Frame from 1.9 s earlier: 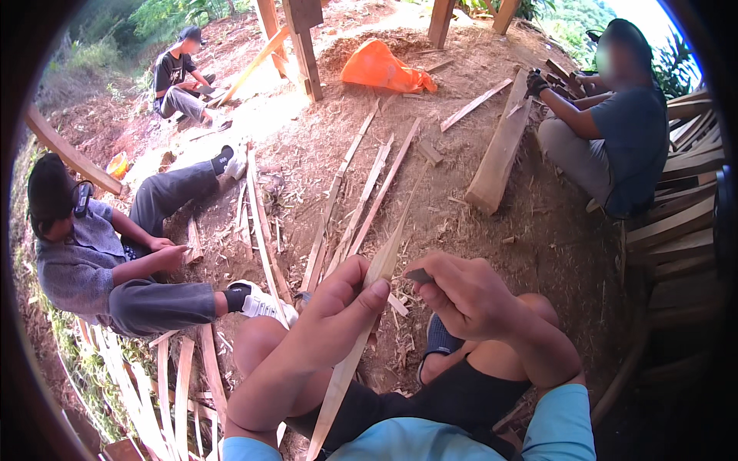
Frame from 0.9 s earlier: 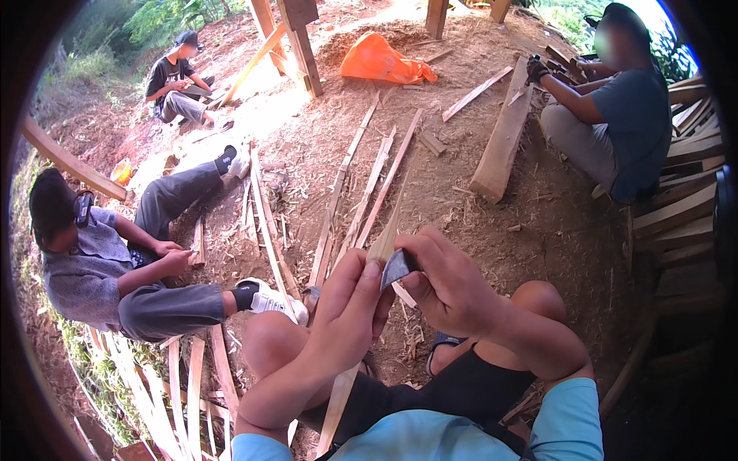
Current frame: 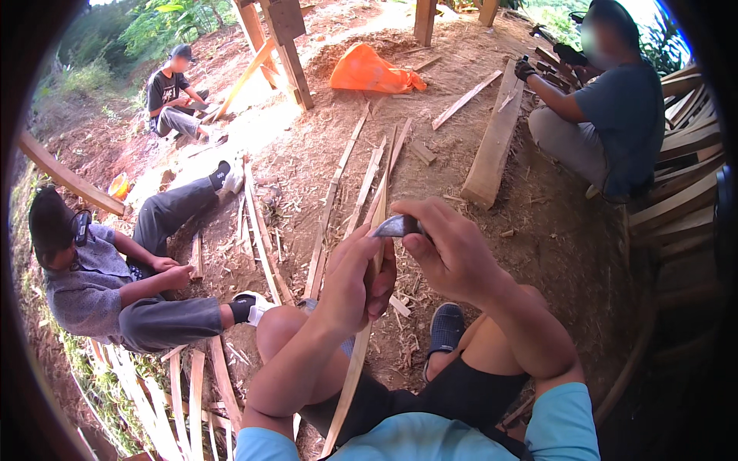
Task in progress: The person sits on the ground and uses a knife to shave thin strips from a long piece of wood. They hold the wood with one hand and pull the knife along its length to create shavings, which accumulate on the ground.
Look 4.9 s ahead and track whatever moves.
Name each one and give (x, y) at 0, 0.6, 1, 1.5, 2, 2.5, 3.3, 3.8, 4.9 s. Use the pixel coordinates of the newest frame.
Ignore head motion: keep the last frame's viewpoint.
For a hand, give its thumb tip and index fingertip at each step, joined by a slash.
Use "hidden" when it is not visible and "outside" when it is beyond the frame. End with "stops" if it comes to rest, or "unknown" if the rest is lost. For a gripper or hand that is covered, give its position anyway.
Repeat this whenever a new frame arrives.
long tapered wooden strip: (367, 313) (369, 313) (366, 323) (363, 302) (360, 323) (365, 331) (377, 338) (388, 339) (379, 352)
curved knife with wooden handle: (404, 226) (446, 228) (479, 196) (529, 145) (454, 225) (451, 253) hidden hidden hidden
left hand: (366, 230)/(385, 252) (405, 233)/(413, 212) (411, 249)/(410, 222) (397, 245)/(386, 251) (382, 222)/(394, 218) (391, 236)/(398, 230) (416, 259)/(405, 251) (436, 279)/(420, 261) (416, 304)/(416, 275)
right hand: (405, 236)/(404, 211) (415, 228)/(418, 210) (433, 225)/(431, 210) (551, 118)/(539, 111) (411, 208)/(408, 201) (393, 224)/(389, 216) (393, 234)/(387, 223) (423, 267)/(415, 252) (477, 199)/(466, 190)

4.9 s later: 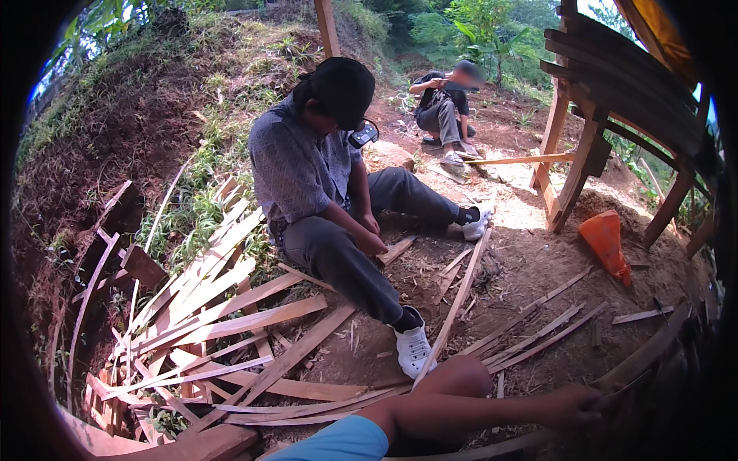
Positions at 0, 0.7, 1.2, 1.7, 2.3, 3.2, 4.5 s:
long tapered wooden strip: (536, 437) (540, 443) (540, 453) (527, 451) (523, 440) (542, 429) (535, 438)
left hand: (594, 419)/(601, 405) (590, 431)/(588, 424) (576, 448)/(585, 436) (581, 440)/(588, 430) (589, 420)/(587, 410) (584, 430)/(583, 417) (583, 434)/(580, 421)
right hand: (631, 389)/(628, 381) (630, 402)/(631, 392) (620, 407)/(620, 395) (633, 394)/(632, 386) (650, 393)/(649, 383) (635, 394)/(633, 382) (626, 394)/(625, 386)

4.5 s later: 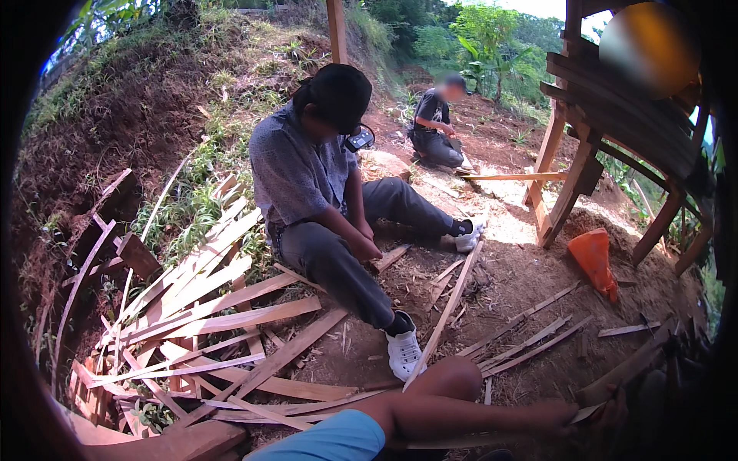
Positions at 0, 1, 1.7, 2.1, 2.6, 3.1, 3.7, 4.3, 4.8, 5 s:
long tapered wooden strip: (525, 436) (541, 428) (532, 406) (549, 396) (533, 382) (526, 406) (546, 366) (511, 386) (527, 396) (531, 398)
curved knife with wooden handle: hidden hidden (605, 385) (627, 368) (613, 357) (604, 372) (610, 334) (588, 329) hidden hidden
left hand: (572, 431)/(568, 419) (589, 415)/(577, 415) (589, 385)/(579, 392) (580, 389)/(574, 387) (572, 370)/(572, 360) (573, 389)/(570, 382) (582, 318)/(582, 331) (567, 322)/(571, 340) (587, 345)/(580, 356) (586, 361)/(576, 370)
right hand: (612, 395)/(610, 388) (621, 394)/(620, 385) (608, 393)/(616, 387) (626, 370)/(630, 371) (617, 351)/(613, 354) (626, 360)/(622, 358) (609, 339)/(612, 325) (584, 342)/(593, 319) (666, 350)/(673, 342) (665, 363)/(660, 357)

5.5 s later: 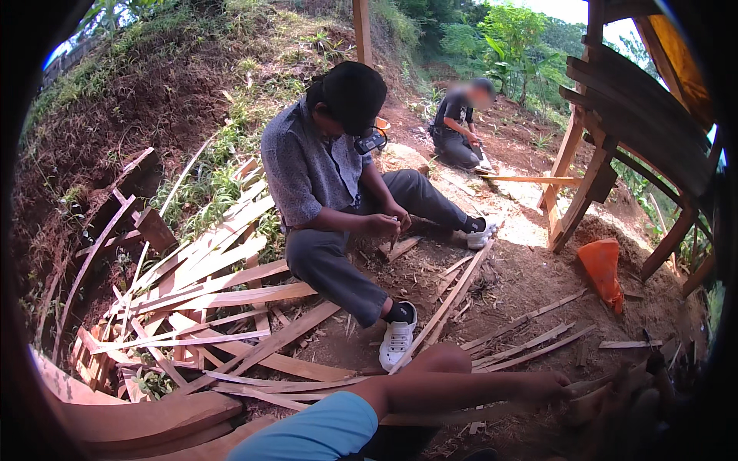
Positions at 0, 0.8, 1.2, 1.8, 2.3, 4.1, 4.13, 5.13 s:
long tapered wooden strip: (507, 410) (500, 391) (517, 398) (502, 412) (505, 412) (508, 407) (512, 406) (509, 414)
curved knife with wooden handle: hidden hidden (645, 403) (549, 425) (553, 418) hidden hidden (579, 380)
left hand: (577, 391)/(570, 400) (570, 366)/(564, 369) (566, 382)/(558, 390) (565, 400)/(560, 405) (550, 410)/(557, 406) (581, 381)/(592, 361) (583, 377)/(592, 359) (575, 388)/(568, 396)
right hand: (613, 382)/(617, 367) (592, 387)/(596, 372) (656, 397)/(674, 384) (550, 409)/(550, 397) (555, 407)/(555, 394) (633, 396)/(626, 380) (632, 394)/(627, 381) (578, 386)/(588, 370)

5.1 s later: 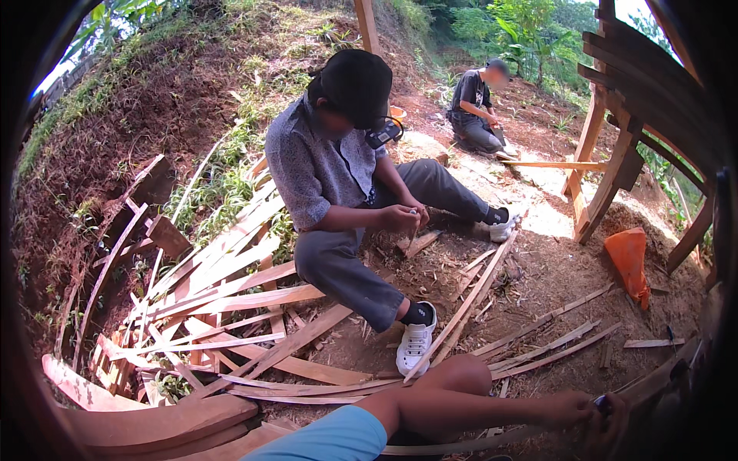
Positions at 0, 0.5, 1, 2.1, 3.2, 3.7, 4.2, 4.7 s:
long tapered wooden strip: (525, 432) (527, 433) (530, 429) (536, 406) (498, 414) (551, 395) (532, 423) (399, 457)
curved knife with wooden handle: (601, 403) (610, 401) hidden hidden (607, 373) (617, 375) hidden hidden
left hand: (596, 409)/(589, 416) (596, 415)/(591, 420) (592, 419)/(593, 413) (596, 389)/(614, 362) (586, 363)/(586, 379) (592, 357)/(589, 370) (606, 376)/(595, 394) (608, 380)/(592, 401)
right hand: (599, 410)/(612, 393) (601, 407)/(615, 389) (647, 406)/(661, 389) (640, 387)/(647, 368) (605, 384)/(612, 374) (609, 387)/(621, 377) unknown

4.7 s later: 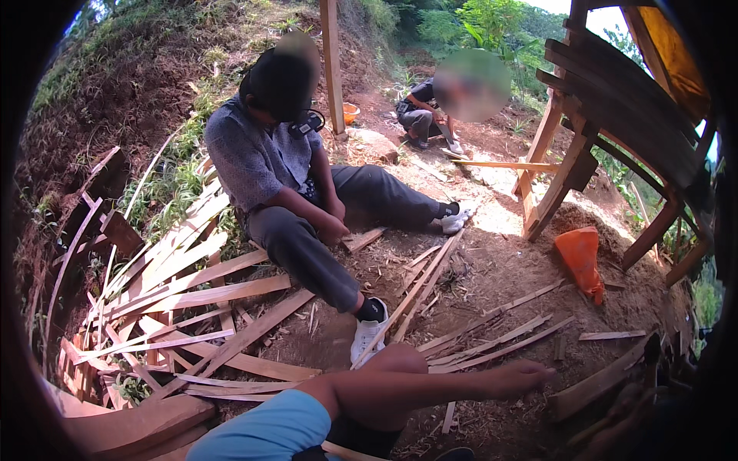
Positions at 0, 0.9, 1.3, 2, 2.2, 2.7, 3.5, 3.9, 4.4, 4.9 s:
long tapered wooden strip: (346, 453) (430, 458) (490, 387) (493, 422) (490, 424) (485, 424) (477, 430) (476, 422) (460, 432) (478, 423)
curved knife with wooden handle: hidden hidden (590, 381) (580, 387) (566, 390) (575, 382) (561, 380) (573, 378) (559, 400) (562, 389)
left hand: (551, 371)/(538, 392) outside (550, 358)/(542, 374) (542, 382)/(516, 414) (539, 385)/(514, 416) (531, 384)/(510, 416) (526, 387)/(504, 418) (526, 381)/(504, 412) (534, 391)/(507, 422) (519, 385)/(497, 420)
right hand: (649, 393)/(649, 382) (589, 387)/(592, 378) (588, 387)/(600, 374) (569, 397)/(578, 394) (564, 398)/(574, 398) (568, 390)/(577, 390) (555, 387)/(566, 389) (566, 386)/(578, 386) (556, 407)/(567, 405) (566, 392)/(576, 393)

